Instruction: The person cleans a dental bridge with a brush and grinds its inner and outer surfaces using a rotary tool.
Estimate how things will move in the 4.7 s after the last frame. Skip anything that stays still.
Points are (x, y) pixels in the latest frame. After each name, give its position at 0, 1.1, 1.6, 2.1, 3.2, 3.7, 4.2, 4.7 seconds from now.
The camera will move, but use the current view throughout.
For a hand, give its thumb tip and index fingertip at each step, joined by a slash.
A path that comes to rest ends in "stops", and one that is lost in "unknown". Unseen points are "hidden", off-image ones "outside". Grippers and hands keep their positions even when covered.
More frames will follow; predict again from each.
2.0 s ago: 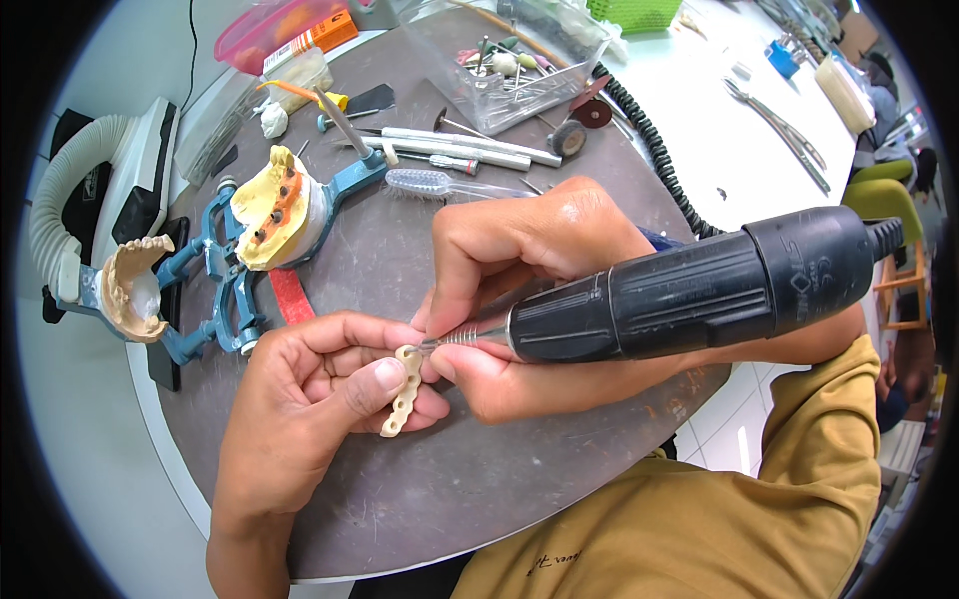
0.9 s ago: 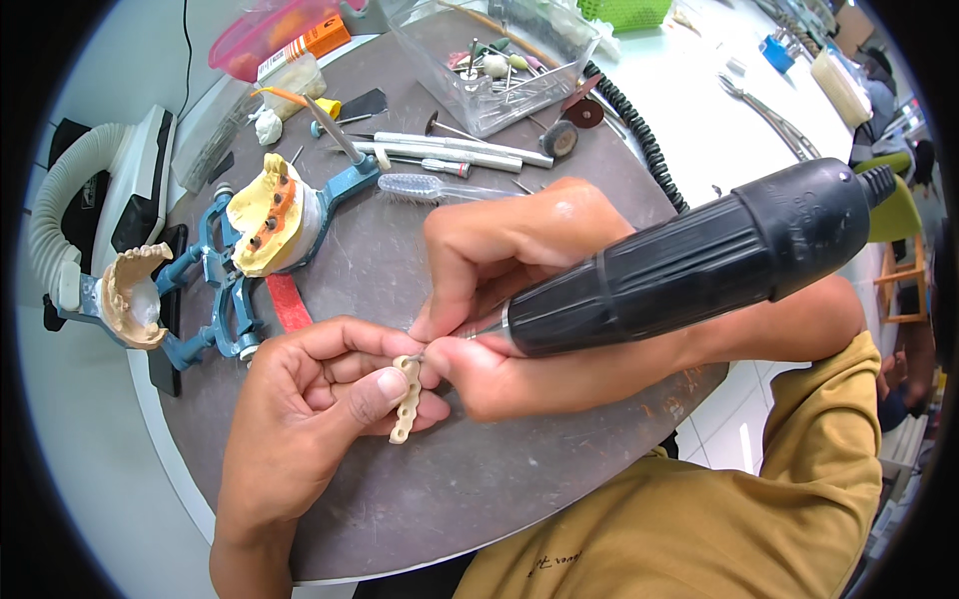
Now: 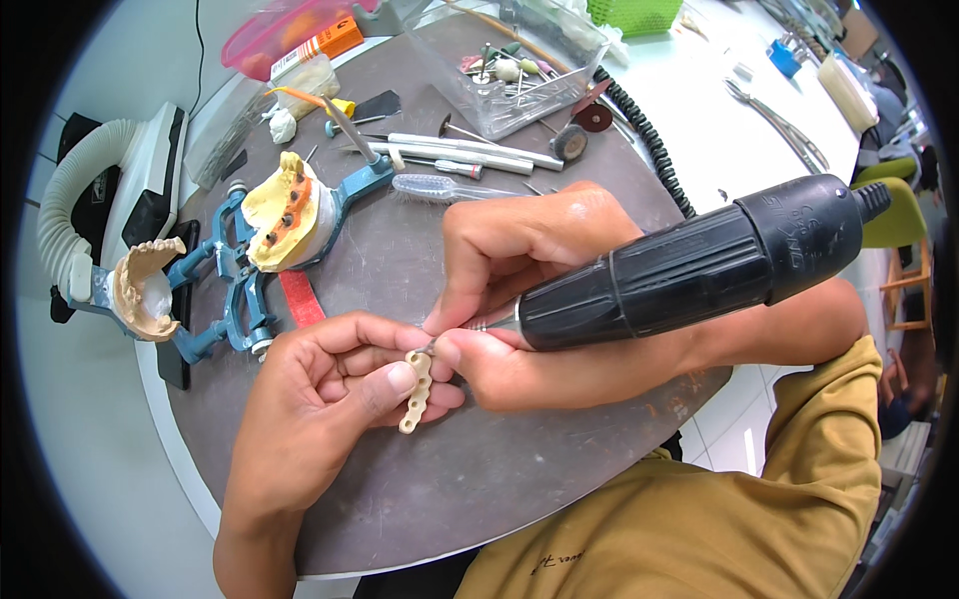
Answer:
black rotary handpiece with coiled cord: (671, 279) (671, 363) (665, 374) (662, 364) (657, 396) (672, 371) (666, 344) (661, 363)
thick metal grinding bur: (427, 350) (431, 374) (434, 374) (431, 373) (424, 402) (429, 398) (427, 393) (422, 374)
left hand: (411, 368)/(426, 342) (427, 356)/(422, 337) (425, 358)/(415, 339) (422, 354)/(416, 336) (419, 358)/(416, 331) (417, 354)/(420, 336) (409, 356)/(411, 338) (414, 356)/(408, 335)
right hand: (465, 352)/(478, 318) (485, 388)/(477, 361) (485, 386)/(470, 364) (479, 385)/(475, 355) (465, 406)/(476, 375) (454, 404)/(449, 367) (456, 397)/(470, 381) (447, 406)/(473, 385)

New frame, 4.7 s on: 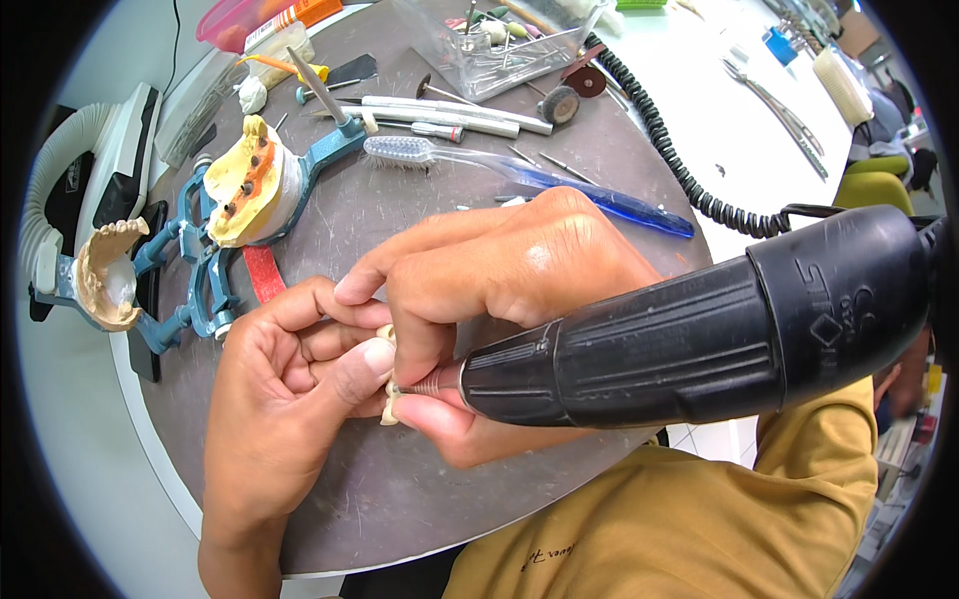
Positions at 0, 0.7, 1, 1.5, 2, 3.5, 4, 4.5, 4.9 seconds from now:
ivory dental bridge: (390, 377) (393, 371) (377, 354) (347, 321) (385, 336) (417, 398) stops
black rotary handpiece with coiled cord: (667, 347) (689, 260) (669, 255) (621, 354) (624, 360) (629, 441) (622, 450) (619, 447) (618, 441)
thick metal grinding bur: (394, 360) (384, 326) (382, 301) (366, 209) (365, 216) (374, 357) stops
left hand: (387, 338)/(381, 314) (390, 339)/(385, 306) (332, 326)/(337, 299) (329, 327)/(294, 297) (394, 360)/(375, 303) (386, 388)/(390, 335) (383, 389)/(390, 337) (395, 393)/(397, 342) (395, 396)/(396, 344)
right hand: (425, 395)/(453, 372) (447, 333)/(450, 294) (450, 322)/(449, 266) (423, 351)/(411, 293) (434, 336)/(406, 299) (441, 394)/(474, 368) stops

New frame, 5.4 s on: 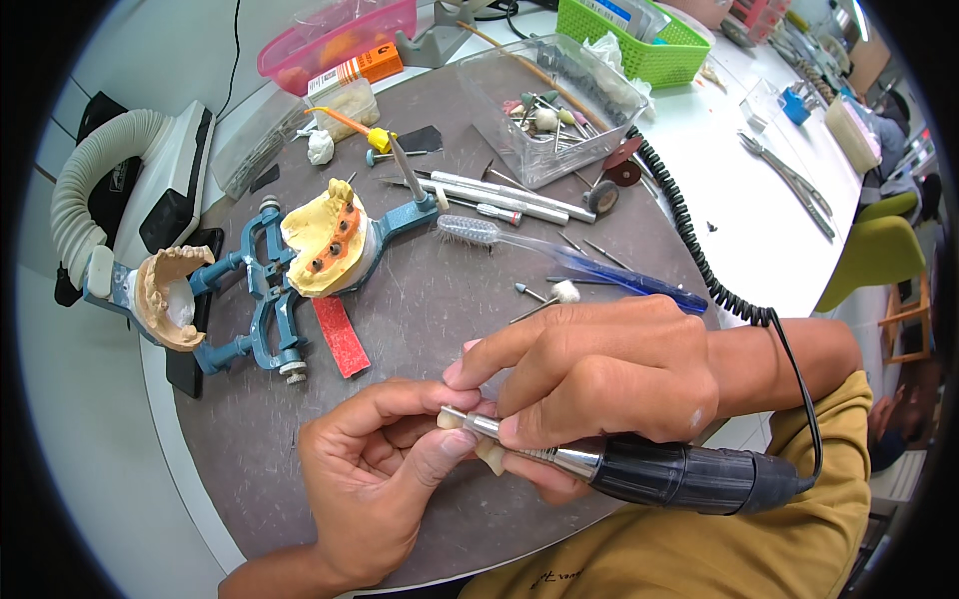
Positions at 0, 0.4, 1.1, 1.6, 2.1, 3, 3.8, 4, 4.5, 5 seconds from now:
ivory dental bridge: (481, 445) (481, 442) (431, 440) (433, 407) (435, 377) (477, 383) (472, 400) (472, 401) (471, 406) (450, 403)
black rotary handpiece with coiled cord: (641, 469) (645, 469) (756, 239) (777, 189) (705, 203) (706, 189) stops
thick metal grinding bur: (453, 412) (456, 415) (719, 361) (815, 321) hidden hidden (771, 291) (771, 291) (771, 291) (735, 327)
left hand: (462, 439)/(460, 391) (460, 437)/(462, 389) (428, 426)/(391, 399) (402, 398)/(420, 379) (429, 384)/(419, 326) (474, 404)/(425, 297) (472, 427)/(438, 357) (472, 430)/(437, 356) (470, 437)/(434, 365) (453, 432)/(427, 392)
right hand: (502, 435)/(526, 417) (505, 435)/(528, 417) (622, 217)/(626, 183) (769, 225)/(760, 204) (725, 248)/(724, 204) (635, 368)/(644, 323) (507, 422)/(523, 383) (509, 423)/(521, 381) (507, 427)/(509, 381) (622, 303)/(664, 242)

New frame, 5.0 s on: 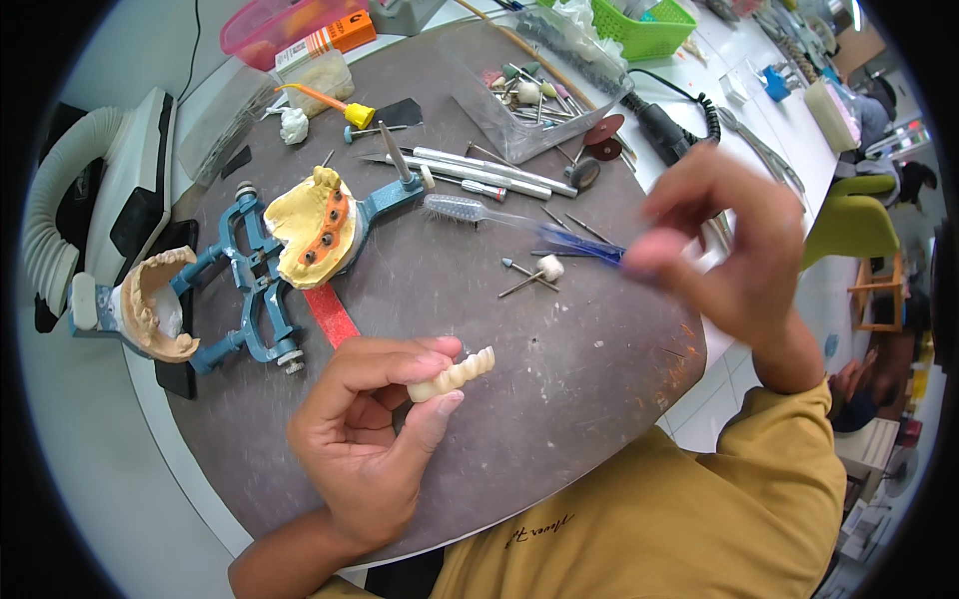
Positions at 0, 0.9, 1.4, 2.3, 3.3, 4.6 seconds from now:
ivory dental bridge: (453, 376) (535, 398) (541, 424) (540, 428) (544, 418) (435, 311)
black rotary handpiece with coiled cord: (667, 135) (807, 352) (688, 493) (683, 486) (720, 456) (788, 338)
thick metal grinding bur: (716, 302) (633, 370) (545, 427) (543, 432) (575, 406) hidden
left hand: (455, 403)/(432, 368) (525, 409)/(507, 385) (536, 434)/(523, 407) (539, 440)/(528, 413) (530, 418)/(517, 400) (712, 342)/(730, 289)
right hand: (613, 280)/(653, 222) (740, 383)/(704, 352) (567, 467)/(611, 446) (572, 468)/(599, 442) (609, 445)/(630, 416) (769, 376)/(779, 307)

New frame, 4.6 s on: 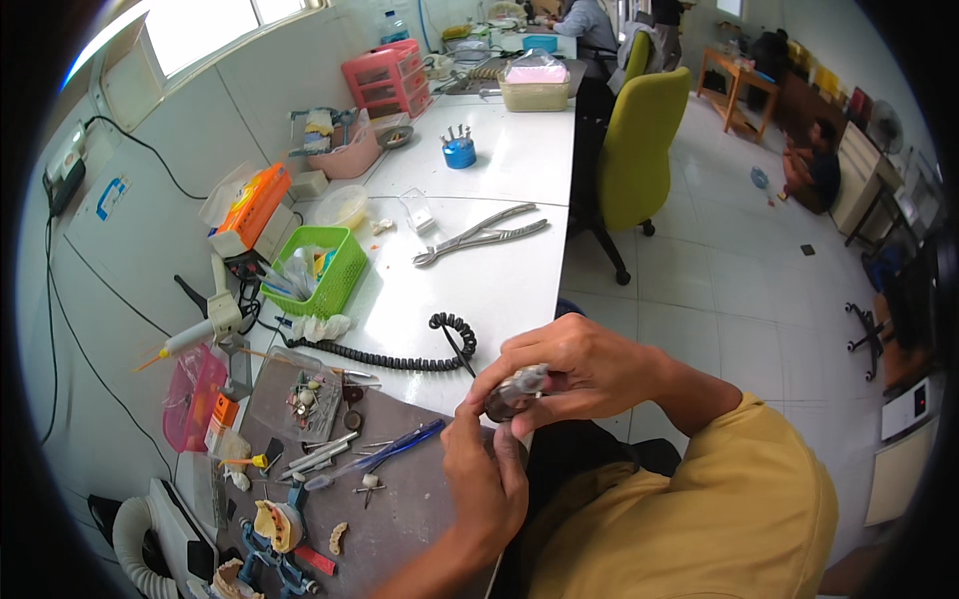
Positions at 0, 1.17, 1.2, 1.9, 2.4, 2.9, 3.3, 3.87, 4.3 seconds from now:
black rotary handpiece with coiled cord: (518, 392) (489, 429) (489, 426) (495, 432) (496, 428) (494, 427) (493, 427) (475, 414) (476, 417)
thick metal grinding bur: hidden (348, 433) (338, 429) (358, 427) (370, 426) stops
thin metal grinding bur: hidden hidden hidden hidden hidden (374, 439) (358, 436) (375, 406) (401, 389)
left hand: (509, 428)/(485, 390) (539, 427)/(528, 406) (542, 426)/(531, 403) (557, 436)/(543, 406) (553, 432)/(543, 407) (555, 432)/(542, 409) (554, 433)/(541, 410) (527, 416)/(527, 399) (542, 425)/(531, 408)
right hand: (510, 439)/(469, 399) (368, 440)/(390, 437) (357, 437)/(377, 440) (389, 427)/(392, 422) (353, 433)/(329, 425) (370, 434)/(344, 430) (373, 432)/(356, 431) (382, 412)/(406, 376) (475, 460)/(454, 414)

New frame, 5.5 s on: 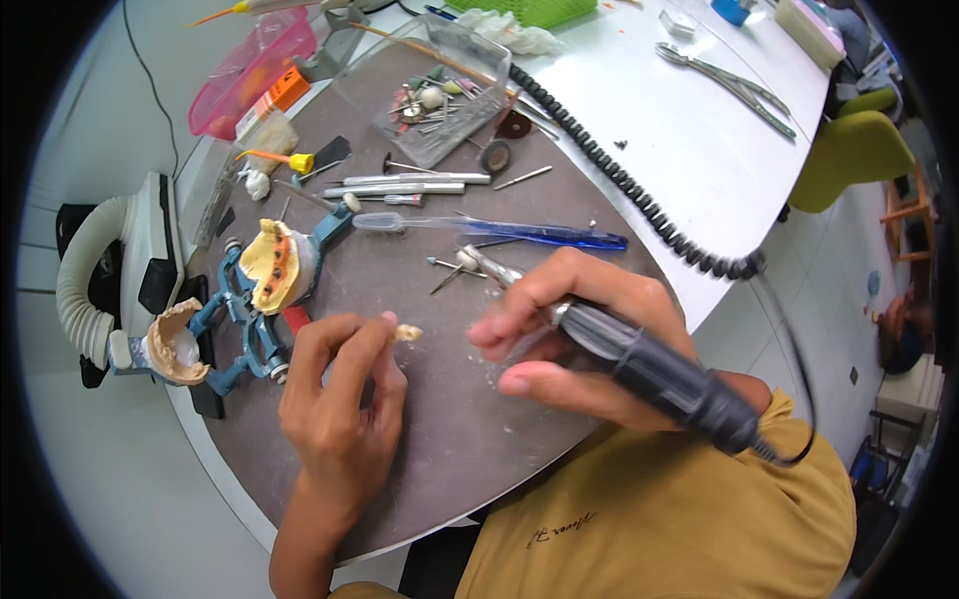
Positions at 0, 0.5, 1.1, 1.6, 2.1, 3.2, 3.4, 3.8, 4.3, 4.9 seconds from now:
ivory dental bridge: (405, 332) (432, 359) (466, 373) (462, 375) (459, 377) (483, 391) (489, 408) (486, 410) (494, 405) (492, 405)
black rotary handpiece with coiled cord: (629, 356) (598, 412) (645, 469) (629, 469) (629, 470) (621, 412) (642, 408) (652, 456) (642, 465) (631, 462)
thin metal grinding bur: hidden (463, 281) (495, 403) (486, 403) (485, 402) (473, 298) (513, 296) (511, 402) (510, 408) (499, 402)
left hand: (372, 355)/(384, 315) (446, 371)/(443, 343) (471, 378)/(476, 354) (468, 376)/(473, 355) (471, 378)/(467, 358) (466, 417)/(454, 382) (483, 428)/(482, 366) (484, 428)/(501, 379) (489, 418)/(505, 379) (491, 423)/(501, 384)
right hand: (510, 380)/(502, 325) (489, 435)/(485, 357) (531, 431)/(539, 414) (526, 430)/(530, 413) (519, 428)/(526, 414) (505, 386)/(497, 362) (528, 406)/(520, 352) (538, 434)/(553, 412) (537, 440)/(552, 421) (528, 432)/(540, 415)

